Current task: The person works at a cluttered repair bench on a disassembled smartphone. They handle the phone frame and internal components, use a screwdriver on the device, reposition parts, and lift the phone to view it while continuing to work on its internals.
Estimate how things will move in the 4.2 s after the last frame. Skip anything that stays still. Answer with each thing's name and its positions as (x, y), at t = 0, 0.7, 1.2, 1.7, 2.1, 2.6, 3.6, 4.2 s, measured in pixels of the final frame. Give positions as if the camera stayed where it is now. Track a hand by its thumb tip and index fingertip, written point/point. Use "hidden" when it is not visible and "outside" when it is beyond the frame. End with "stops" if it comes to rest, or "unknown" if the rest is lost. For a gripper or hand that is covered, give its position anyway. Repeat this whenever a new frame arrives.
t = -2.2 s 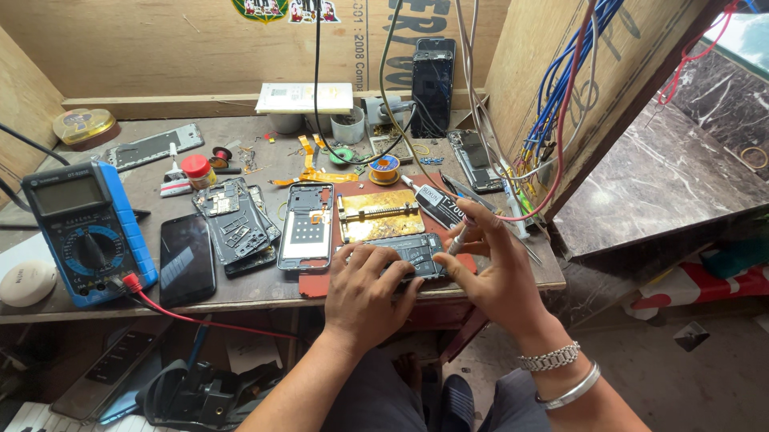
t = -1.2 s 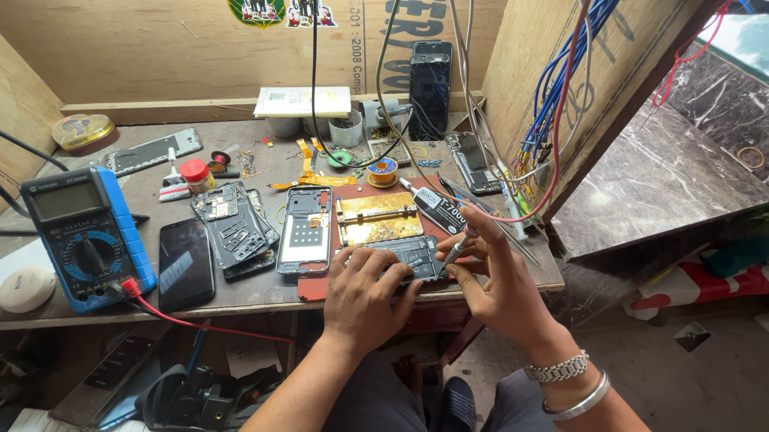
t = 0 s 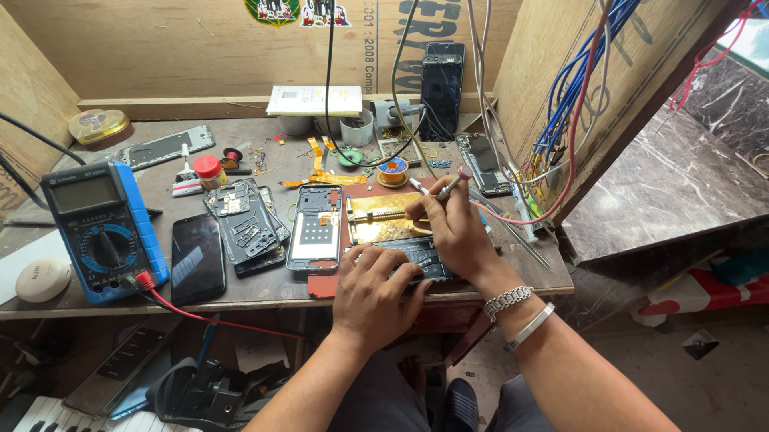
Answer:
precision screwdriver with pink cap: (447, 191) (490, 241) (488, 239) (483, 242) (472, 246) (469, 254) (482, 251) (481, 250)
right hand: (429, 197)/(432, 193) (475, 259)/(525, 208) (472, 260)/(513, 211) (473, 259)/(507, 212) (459, 253)/(474, 224) (470, 246)/(476, 229) (473, 259)/(489, 240) (474, 263)/(494, 237)

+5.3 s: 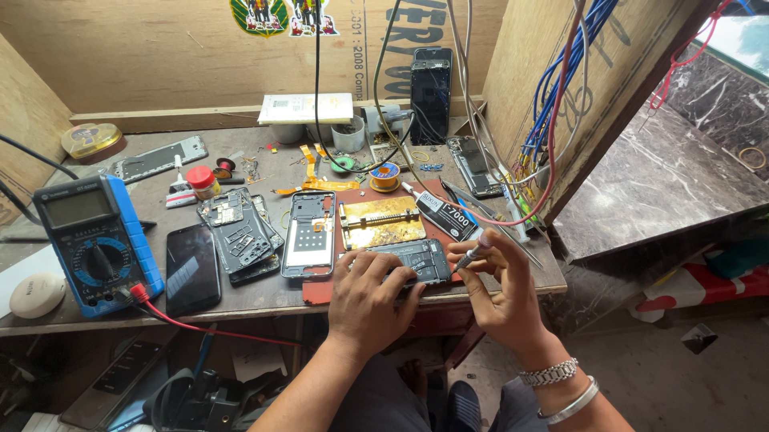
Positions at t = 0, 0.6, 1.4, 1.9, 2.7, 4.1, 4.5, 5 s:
precision screwdriver with pink cap: (470, 256) (421, 211) (445, 219) (473, 239) (467, 231) (424, 203) (430, 199) (468, 223)
right hand: (462, 272)/(486, 230) (407, 222)/(411, 212) (423, 226)/(428, 222) (455, 256)/(487, 203) (455, 251)/(488, 194) (411, 218)/(417, 202) (416, 206)/(420, 199) (451, 238)/(461, 191)

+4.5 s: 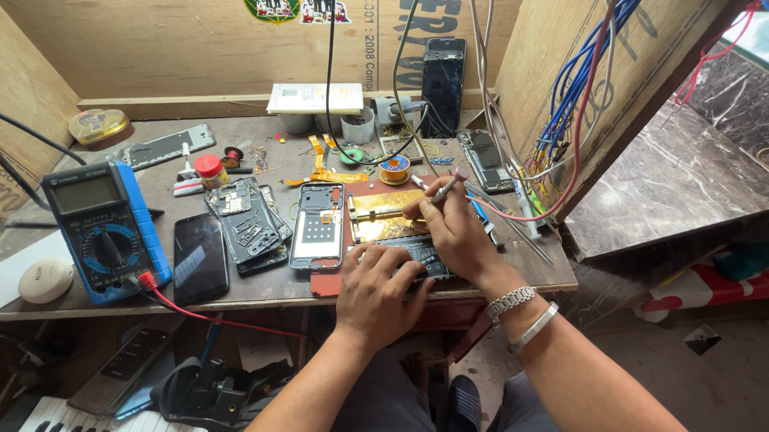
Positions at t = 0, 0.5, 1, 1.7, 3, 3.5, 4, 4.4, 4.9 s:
precision screwdriver with pink cap: (441, 193) (479, 219) (477, 215) (468, 217) (439, 196) (443, 193) (485, 250) (532, 248) (500, 231)
right hand: (427, 201)/(431, 194) (462, 233)/(473, 186) (464, 234)/(505, 178) (456, 234)/(480, 189) (421, 210)/(428, 196) (427, 197)/(431, 194) (477, 256)/(476, 234) (526, 253)/(533, 238) (484, 260)/(484, 249)

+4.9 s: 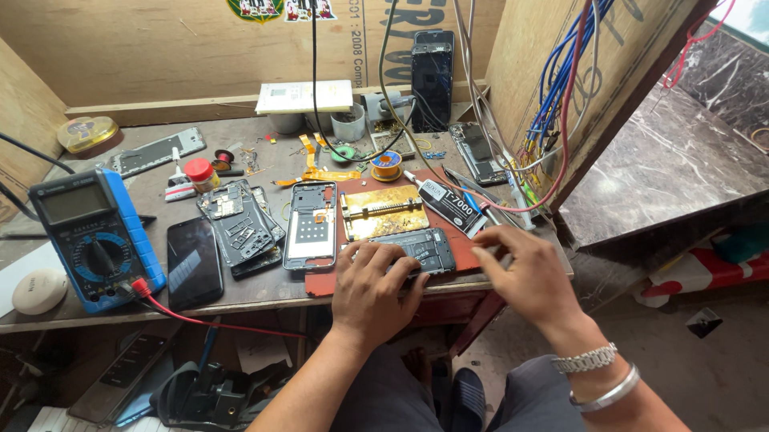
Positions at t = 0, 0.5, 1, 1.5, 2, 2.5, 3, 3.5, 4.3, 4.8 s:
small black phone speaker module: (445, 250) (445, 250) (443, 249) (444, 250) (444, 252) (443, 250) (446, 248) (456, 253) (375, 224) (373, 225)
right hand: (478, 251)/(478, 240) (443, 255)/(447, 239) (447, 253)/(444, 231) (453, 271)/(442, 235) (454, 273)/(441, 232) (452, 273)/(441, 232) (452, 274)/(445, 224) (455, 246)/(459, 223) (391, 235)/(388, 227) (394, 241)/(378, 233)

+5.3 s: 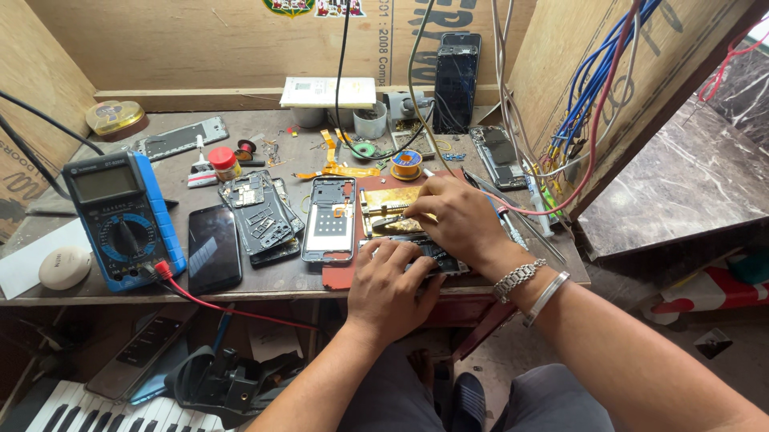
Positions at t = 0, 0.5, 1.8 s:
opened smartphone with exposed battery: (429, 251) (429, 250) (428, 273)
left hand: (440, 276)/(429, 267) (439, 275)/(430, 266) (372, 272)/(357, 233)
right hand: (416, 219)/(412, 216) (438, 213)/(431, 199) (464, 314)/(453, 249)

